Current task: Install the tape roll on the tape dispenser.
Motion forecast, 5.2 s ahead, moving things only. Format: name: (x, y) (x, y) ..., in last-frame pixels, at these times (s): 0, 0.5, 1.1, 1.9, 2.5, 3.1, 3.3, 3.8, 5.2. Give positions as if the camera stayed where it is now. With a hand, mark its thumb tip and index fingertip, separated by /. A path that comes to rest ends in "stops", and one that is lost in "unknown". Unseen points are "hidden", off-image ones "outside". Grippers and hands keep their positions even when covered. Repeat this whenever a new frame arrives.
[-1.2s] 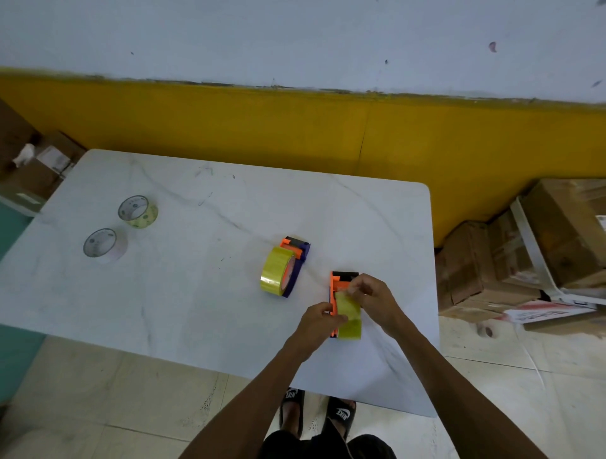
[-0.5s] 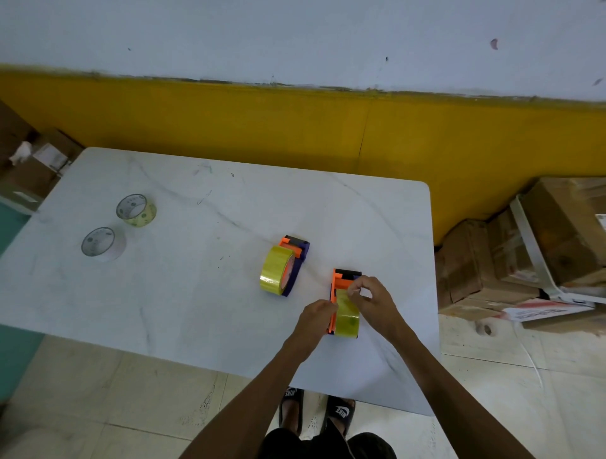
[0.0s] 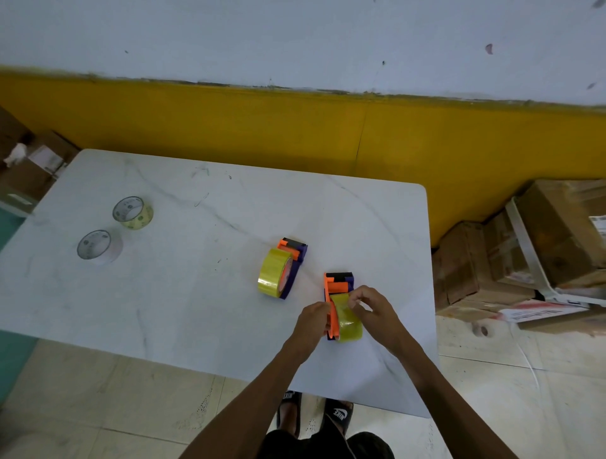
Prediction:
orange and blue tape dispenser: (336, 299) (337, 299) (337, 302) (356, 308) (337, 310) (337, 305) (336, 300) (334, 300) (335, 295)
yellow tape roll: (347, 317) (341, 315) (348, 313) (378, 303) (391, 298) (353, 328) (340, 323) (341, 322) (334, 314)
left hand: (327, 309)/(334, 317) (328, 302)/(338, 309) (332, 309)/(339, 310) (332, 307)/(342, 313) (323, 300)/(328, 315) (324, 300)/(330, 311) (320, 300)/(326, 314) (338, 312)/(332, 321) (352, 320)/(318, 311)
right hand: (352, 304)/(350, 307) (346, 329)/(342, 329) (361, 317)/(357, 321) (395, 295)/(396, 296) (408, 289)/(403, 283) (359, 312)/(341, 308) (351, 307)/(333, 300) (347, 290)/(344, 295) (348, 278)/(343, 283)

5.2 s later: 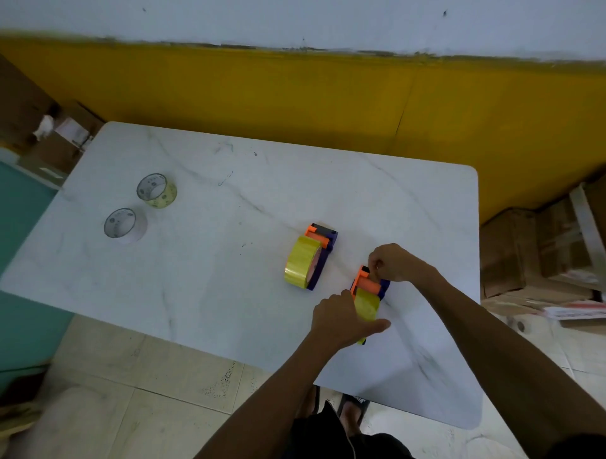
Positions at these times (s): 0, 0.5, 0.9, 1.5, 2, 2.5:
orange and blue tape dispenser: (368, 292) (369, 298) (368, 300) (382, 262) (384, 259) (372, 286)
yellow tape roll: (365, 311) (364, 320) (363, 321) (363, 283) (374, 281) (367, 304)
left hand: (387, 321)/(348, 307) (388, 322)/(346, 314) (376, 329)/(346, 316) (382, 278)/(356, 284) (396, 281)/(369, 282) (390, 294)/(359, 297)
right hand: (382, 271)/(377, 277) (394, 252)/(391, 256) (403, 243)/(400, 246) (386, 251)/(375, 248) (413, 248)/(372, 254) (379, 266)/(377, 300)

